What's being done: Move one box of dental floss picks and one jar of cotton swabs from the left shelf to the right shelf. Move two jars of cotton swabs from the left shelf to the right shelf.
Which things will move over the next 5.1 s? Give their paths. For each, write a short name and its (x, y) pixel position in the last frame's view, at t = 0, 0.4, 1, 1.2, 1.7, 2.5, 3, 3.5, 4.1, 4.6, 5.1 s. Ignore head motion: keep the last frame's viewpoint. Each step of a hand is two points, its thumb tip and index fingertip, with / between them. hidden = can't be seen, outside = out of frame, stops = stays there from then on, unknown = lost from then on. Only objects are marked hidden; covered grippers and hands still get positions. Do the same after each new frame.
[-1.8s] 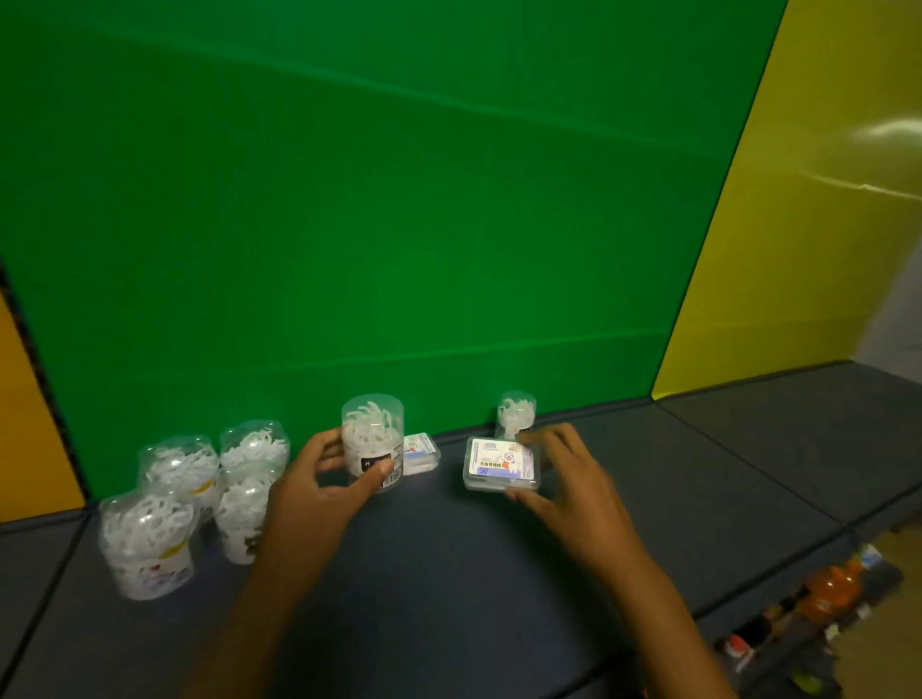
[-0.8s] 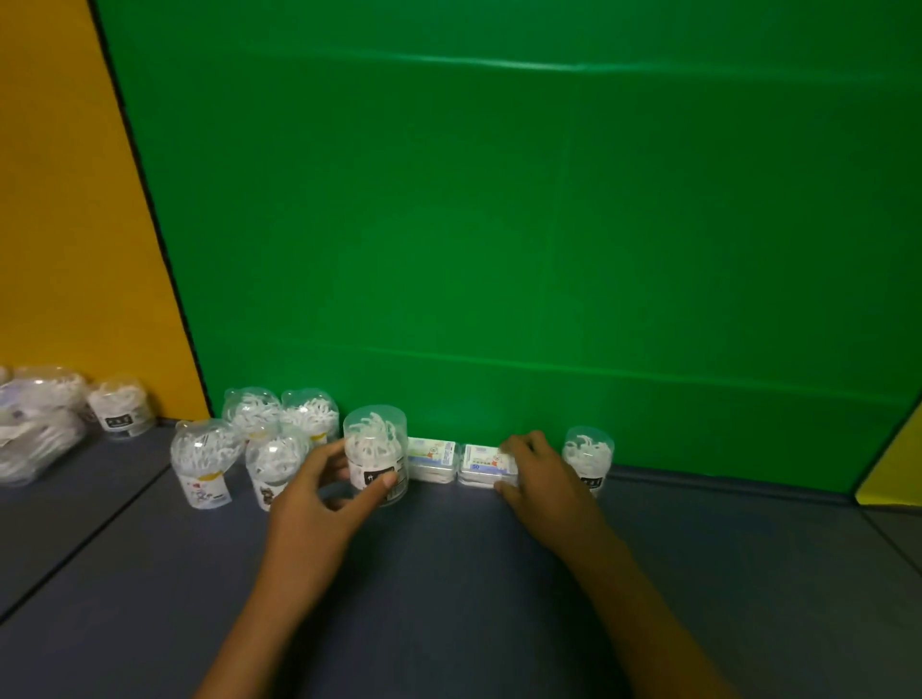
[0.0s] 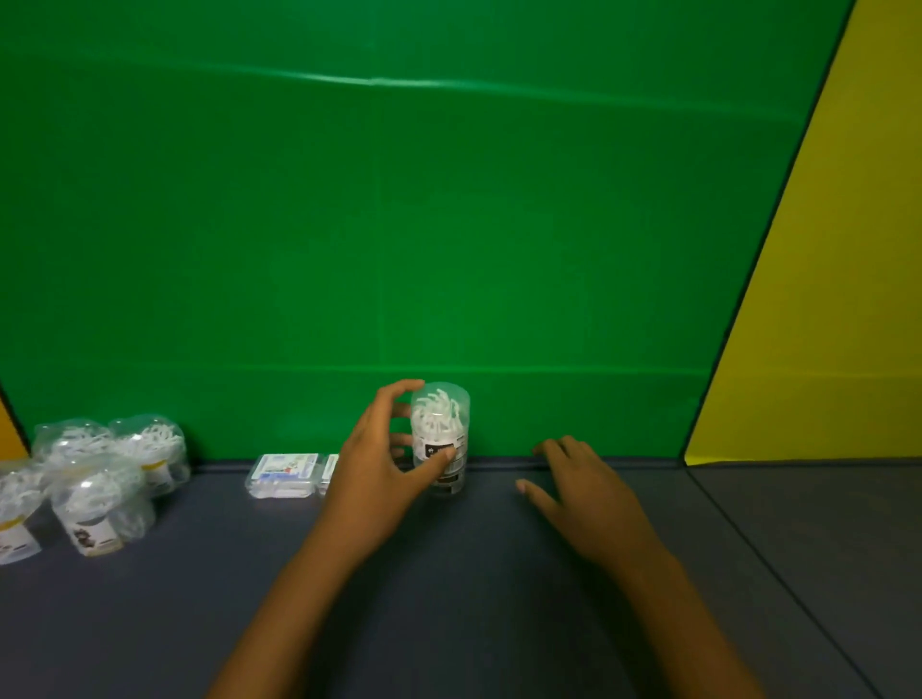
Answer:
slim clear jar with black label: (439, 428) (502, 442) (496, 456) (498, 456) (486, 462) stops
left hand: (455, 456)/(428, 387) (515, 465)/(493, 408) (510, 475)/(487, 425) (513, 477)/(488, 420) (387, 497)/(363, 445) outside unknown
right hand: (518, 477)/(535, 449) (538, 464)/(549, 439) (539, 474)/(543, 446) (541, 471)/(546, 446) (466, 471)/(479, 431) outside outside outside outside outside outside

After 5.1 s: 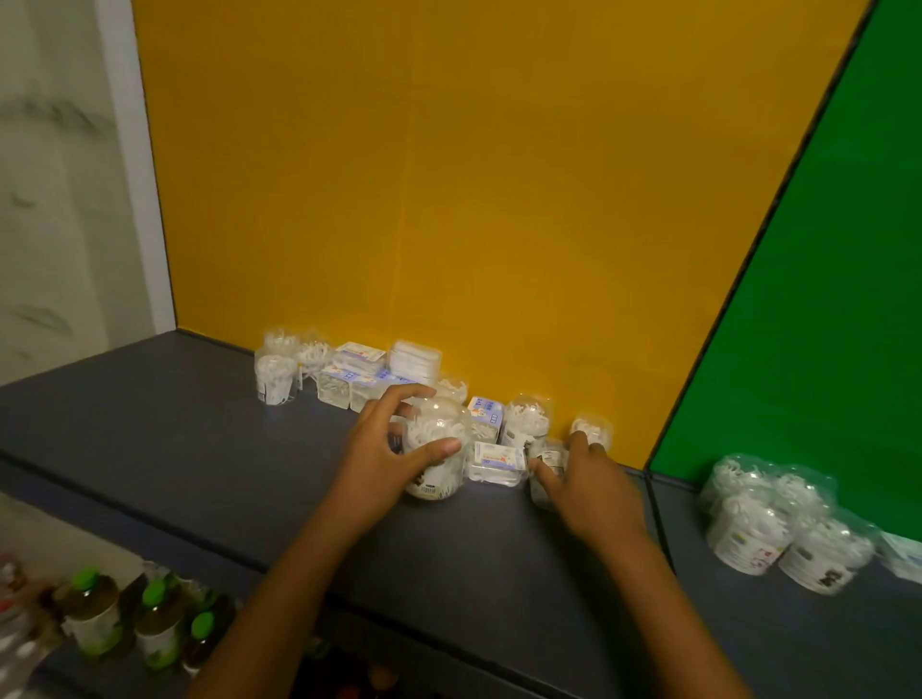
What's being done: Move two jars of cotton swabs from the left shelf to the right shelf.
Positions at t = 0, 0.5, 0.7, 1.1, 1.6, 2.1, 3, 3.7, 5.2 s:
wide clear jar with bear label: (435, 450) (435, 470) (465, 468) (637, 558) outside (863, 625) (789, 573) (782, 583) (782, 583)
slim clear jar with black label: (546, 470) (561, 479) (597, 479) (827, 581) outside outside outside outside outside
left hand: (460, 441)/(433, 389) (457, 457)/(435, 412) (492, 458)/(466, 411) (710, 570)/(667, 497) outside outside/(921, 576) (912, 594)/(844, 516) outside outside
right hand: (534, 454)/(570, 434) (550, 484)/(586, 455) (584, 497)/(623, 460) (803, 601)/(853, 546) outside outside outside outside outside

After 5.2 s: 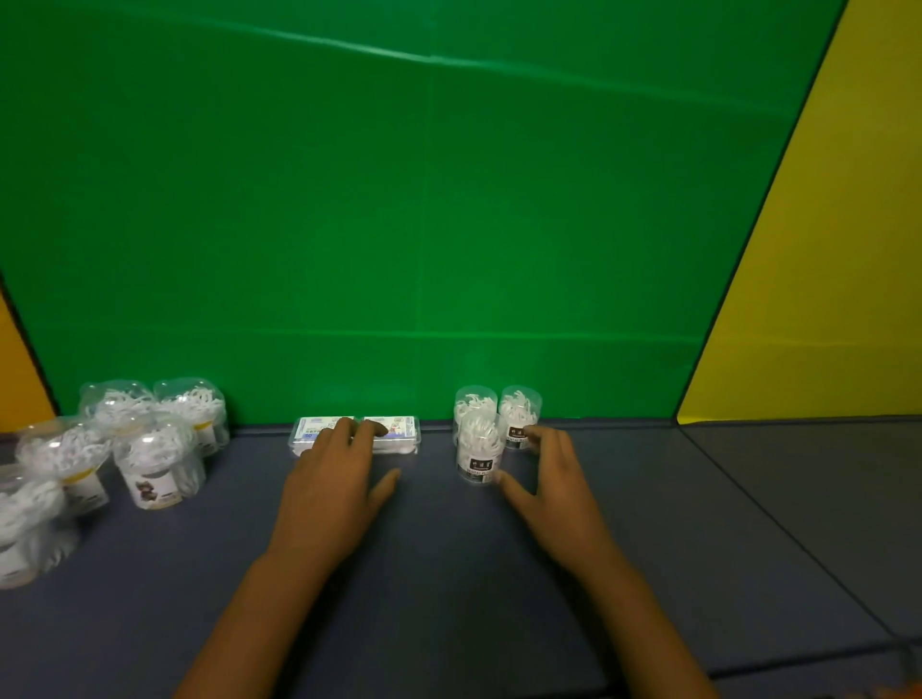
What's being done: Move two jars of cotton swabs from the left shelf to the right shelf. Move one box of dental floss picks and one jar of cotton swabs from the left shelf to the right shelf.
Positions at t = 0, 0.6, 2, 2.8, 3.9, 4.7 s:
left hand: (399, 470)/(382, 430) (293, 645)/(256, 548) unknown
right hand: (494, 471)/(518, 432) (442, 605)/(473, 514) unknown

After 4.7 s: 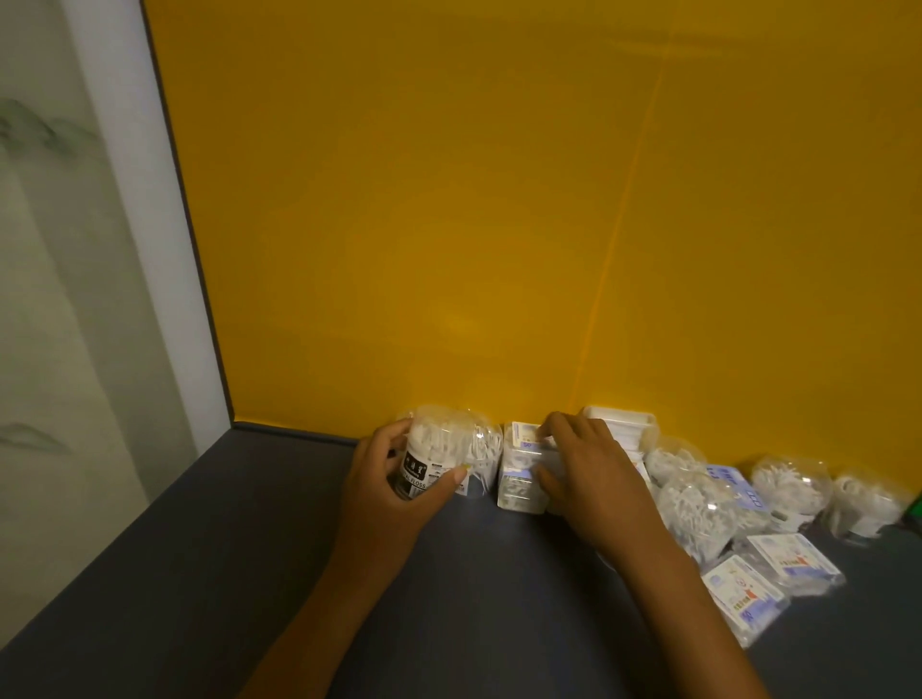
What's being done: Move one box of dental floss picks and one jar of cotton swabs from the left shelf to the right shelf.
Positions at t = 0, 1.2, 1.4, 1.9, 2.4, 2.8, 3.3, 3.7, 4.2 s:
slim clear jar with black label: (429, 454) outside outside hidden outside outside outside outside outside
flat clear box of floss picks: (532, 440) outside outside outside outside outside outside outside outside
left hand: (467, 471)/(423, 420) outside/(905, 616) outside outside outside outside outside outside outside
right hand: (534, 466)/(542, 439) outside outside unknown

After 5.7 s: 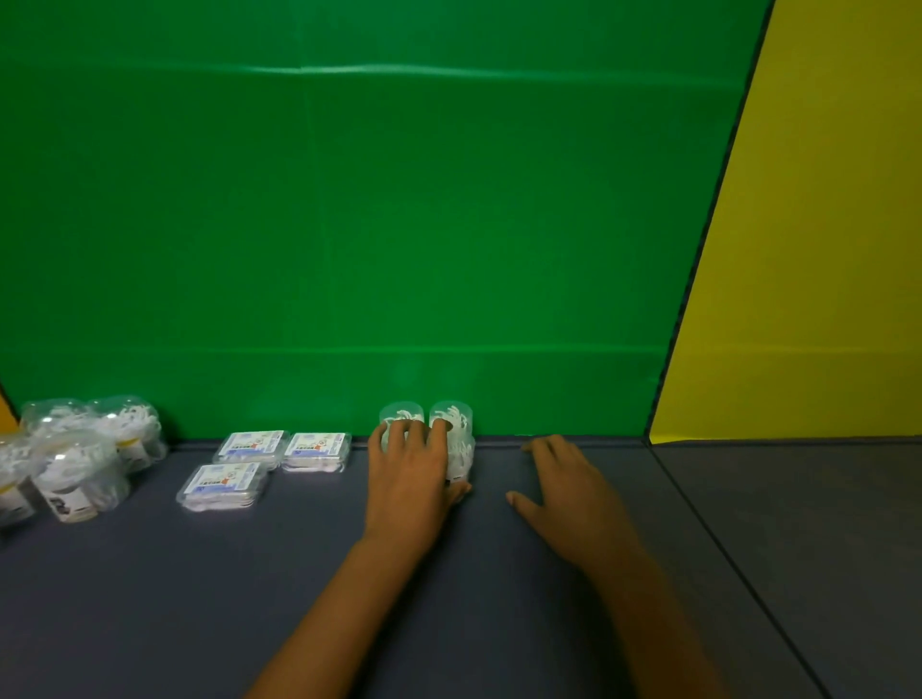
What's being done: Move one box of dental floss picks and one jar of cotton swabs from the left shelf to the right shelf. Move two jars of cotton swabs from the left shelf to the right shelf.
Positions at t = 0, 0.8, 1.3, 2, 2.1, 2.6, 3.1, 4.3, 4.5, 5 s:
slim clear jar with black label: (458, 455) (448, 466) (441, 472) stops
left hand: (472, 479)/(443, 423) (149, 518)/(130, 458) outside outside outside outside outside outside outside outside
right hand: (503, 484)/(522, 439) (256, 507)/(291, 443) outside outside outside outside outside outside outside outside

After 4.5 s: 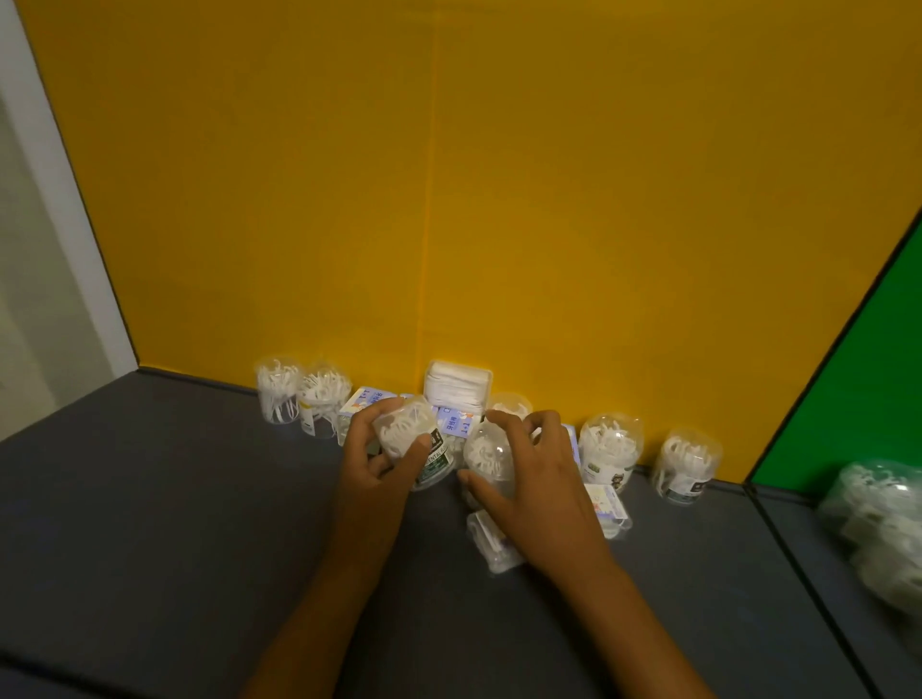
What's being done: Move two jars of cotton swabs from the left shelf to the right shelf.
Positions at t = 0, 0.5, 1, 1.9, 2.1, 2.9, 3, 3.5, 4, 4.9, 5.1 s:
slim clear jar with black and green label: (415, 442) (405, 445) (628, 538) outside outside outside outside outside outside outside outside
wide clear jar with white and yellow label: (488, 460) (508, 455) (762, 558) outside outside outside stops
left hand: (423, 441)/(403, 400) (422, 443)/(391, 398) (663, 555)/(621, 468) outside outside outside outside outside outside outside outside
right hand: (463, 473)/(490, 411) (476, 461)/(532, 403) (813, 605)/(828, 488) outside outside outside outside outside outside outside outside

